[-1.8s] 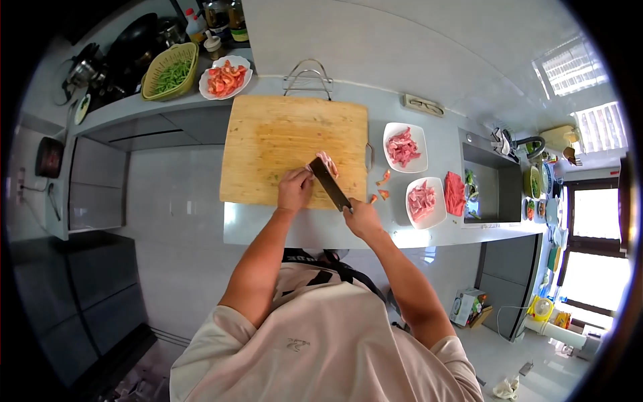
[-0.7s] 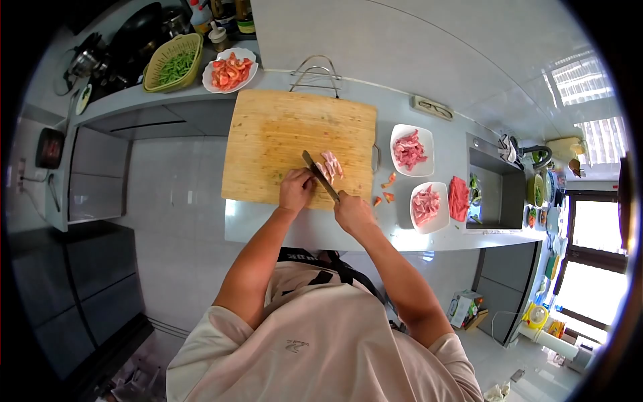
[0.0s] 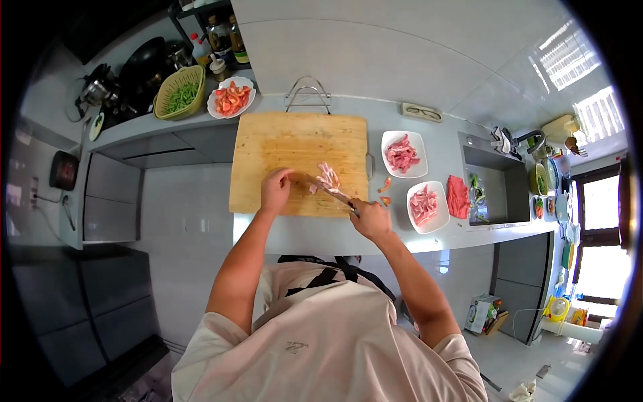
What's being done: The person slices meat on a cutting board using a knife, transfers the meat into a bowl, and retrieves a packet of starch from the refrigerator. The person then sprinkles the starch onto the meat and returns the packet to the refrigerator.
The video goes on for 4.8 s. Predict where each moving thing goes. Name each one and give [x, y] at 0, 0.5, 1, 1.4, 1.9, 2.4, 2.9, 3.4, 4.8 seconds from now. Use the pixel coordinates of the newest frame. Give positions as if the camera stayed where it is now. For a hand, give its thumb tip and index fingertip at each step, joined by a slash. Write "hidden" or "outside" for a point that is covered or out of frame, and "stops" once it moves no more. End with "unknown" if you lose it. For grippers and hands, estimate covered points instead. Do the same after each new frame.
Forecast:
cleaver with wooden handle: [334, 194] [339, 198] [341, 201] [358, 198] [366, 205] [339, 201] [393, 213] [439, 234] [341, 194]
pile of sliced fatty pork: [327, 178] [332, 174] [332, 175] [324, 179] [329, 180] [329, 183] [395, 192] [434, 207] [430, 204]
left hand: [288, 178]/[293, 170] [331, 186]/[335, 179] [329, 181]/[329, 177] [306, 179]/[307, 169] [319, 177]/[322, 160] [327, 190]/[333, 170] [396, 209]/[402, 182] [428, 209]/[438, 198] [347, 176]/[349, 169]
right hand: [353, 216]/[354, 206] [362, 212]/[354, 202] [371, 216]/[363, 206] [372, 223]/[376, 218] [367, 226]/[368, 233] [341, 222]/[341, 227] [391, 236]/[390, 241] [440, 257]/[438, 260] [360, 213]/[362, 205]

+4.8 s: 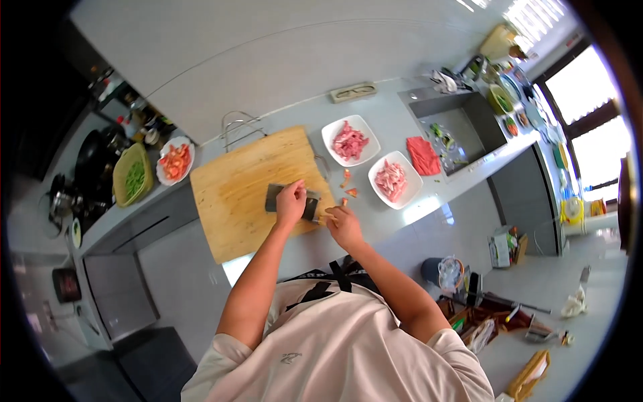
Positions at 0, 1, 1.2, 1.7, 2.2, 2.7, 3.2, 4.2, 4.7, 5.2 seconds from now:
cleaver with wooden handle: [306, 206] [293, 201] stops
pile of sliced fatty pork: [391, 179] [394, 169] [396, 171] [355, 179] [202, 265] [134, 272] [111, 244] [98, 229] [82, 234] [80, 224]
white square bowl of pale fatty pork: [395, 180] [394, 171] [396, 172] [356, 179] [209, 257] [140, 267] [115, 241] [100, 226] [83, 232] [81, 222]
left hand: [302, 188]/[302, 180] [341, 161]/[342, 159] [341, 164]/[341, 164] [320, 191]/[323, 183] [191, 282]/[191, 271] [137, 290]/[135, 281] [116, 260]/[115, 254] [100, 243]/[100, 240] [84, 247]/[84, 243] [80, 235]/[81, 231]
right hand: [328, 217]/[326, 210] [407, 190]/[405, 189] [410, 189]/[407, 187] [381, 193]/[376, 192] [235, 263]/[233, 261] [153, 268]/[155, 267] [122, 240]/[124, 241] [106, 228]/[108, 227] [87, 231]/[88, 231] [83, 225]/[85, 225]

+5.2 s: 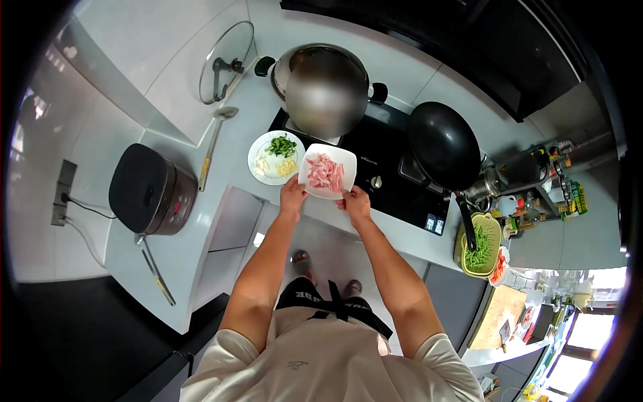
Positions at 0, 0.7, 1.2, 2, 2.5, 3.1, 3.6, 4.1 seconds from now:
grey refrigerator door with display panel: [77, 325] [77, 325] [77, 325] [77, 325] [77, 325] [107, 317] [107, 332] [129, 398]
left hand: [304, 184]/[303, 174] [282, 228]/[277, 218] [244, 345]/[236, 337] outside outside outside outside outside
right hand: [342, 189]/[341, 189] [336, 218]/[333, 215] [271, 313]/[270, 310] outside [179, 394]/[186, 390] [176, 387]/[180, 386] [183, 388]/[187, 387] outside

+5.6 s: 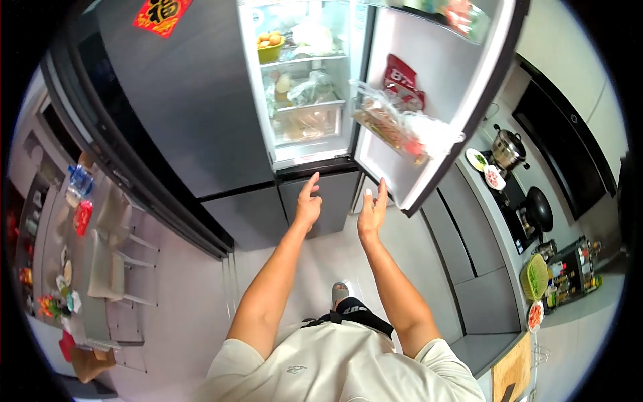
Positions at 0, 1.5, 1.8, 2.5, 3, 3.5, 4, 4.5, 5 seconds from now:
grey refrigerator door with red decoration: [186, 100] [195, 114] [186, 135] [142, 177] [127, 169] [121, 153] [108, 143] [103, 142] [103, 142]
left hand: [317, 203]/[318, 174] [238, 175]/[222, 151] [229, 204]/[208, 181] [187, 250]/[160, 239] [174, 255]/[147, 235] [157, 241]/[134, 217] [137, 239]/[119, 217] [130, 208]/[113, 190] [109, 161]/[102, 156]
right hand: [368, 191]/[383, 179] [245, 151]/[253, 133] [244, 172]/[248, 152] [194, 225]/[194, 202] [182, 219]/[176, 200] [151, 214]/[145, 197] [154, 189]/[145, 167] [152, 174]/[143, 162] [139, 129]/[137, 119]

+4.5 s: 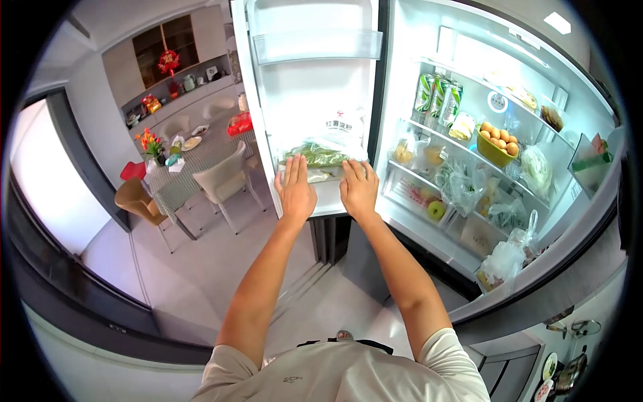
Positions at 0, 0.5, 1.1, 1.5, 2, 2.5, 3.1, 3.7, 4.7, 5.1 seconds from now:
white starch packet: [338, 129] [341, 128] [341, 126] [339, 119] [393, 253] outside hidden hidden hidden hidden
small white screw cap: hidden hidden [362, 115] [376, 103] [449, 233] outside hidden hidden hidden hidden
left hand: [304, 186]/[301, 158] [314, 128]/[309, 117] [315, 117]/[308, 117] [314, 103]/[311, 100] [387, 199]/[390, 194] outside/[442, 401] unknown
right hand: [346, 179]/[347, 163] [362, 131]/[366, 120] [361, 124]/[364, 123] [371, 112]/[374, 112] [435, 249]/[436, 248] outside unknown

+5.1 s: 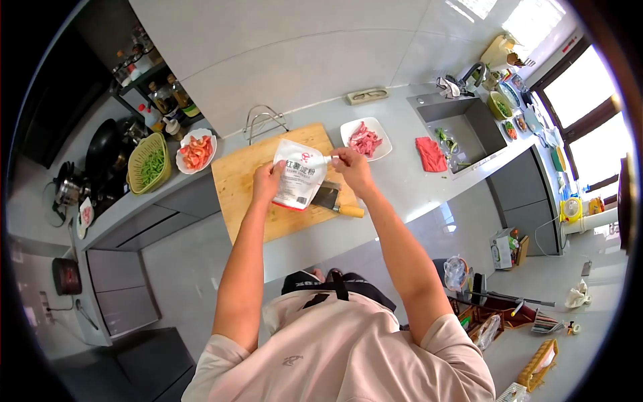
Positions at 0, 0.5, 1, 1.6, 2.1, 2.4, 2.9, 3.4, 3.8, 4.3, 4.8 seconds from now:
white starch packet: [299, 175] [297, 164] [305, 157] [333, 134] [350, 120] [356, 121] [371, 121] [388, 129] [396, 129] [393, 127] [387, 123]
left hand: [284, 162]/[284, 168] [282, 153]/[283, 161] [290, 146]/[291, 153] [316, 153]/[307, 140] [339, 134]/[326, 115] [348, 134]/[338, 116] [369, 140]/[360, 126] [386, 154]/[385, 139] [370, 151]/[372, 148] [384, 145]/[386, 144] [382, 149]/[383, 147]
right hand: [332, 158]/[332, 155] [326, 169]/[329, 161] [331, 158]/[334, 154] [356, 138]/[353, 140] [360, 129]/[360, 133] [356, 131]/[355, 136] [375, 122]/[367, 125] [386, 134]/[388, 138] [406, 136]/[408, 137] [406, 141]/[410, 131] [402, 139]/[404, 133]

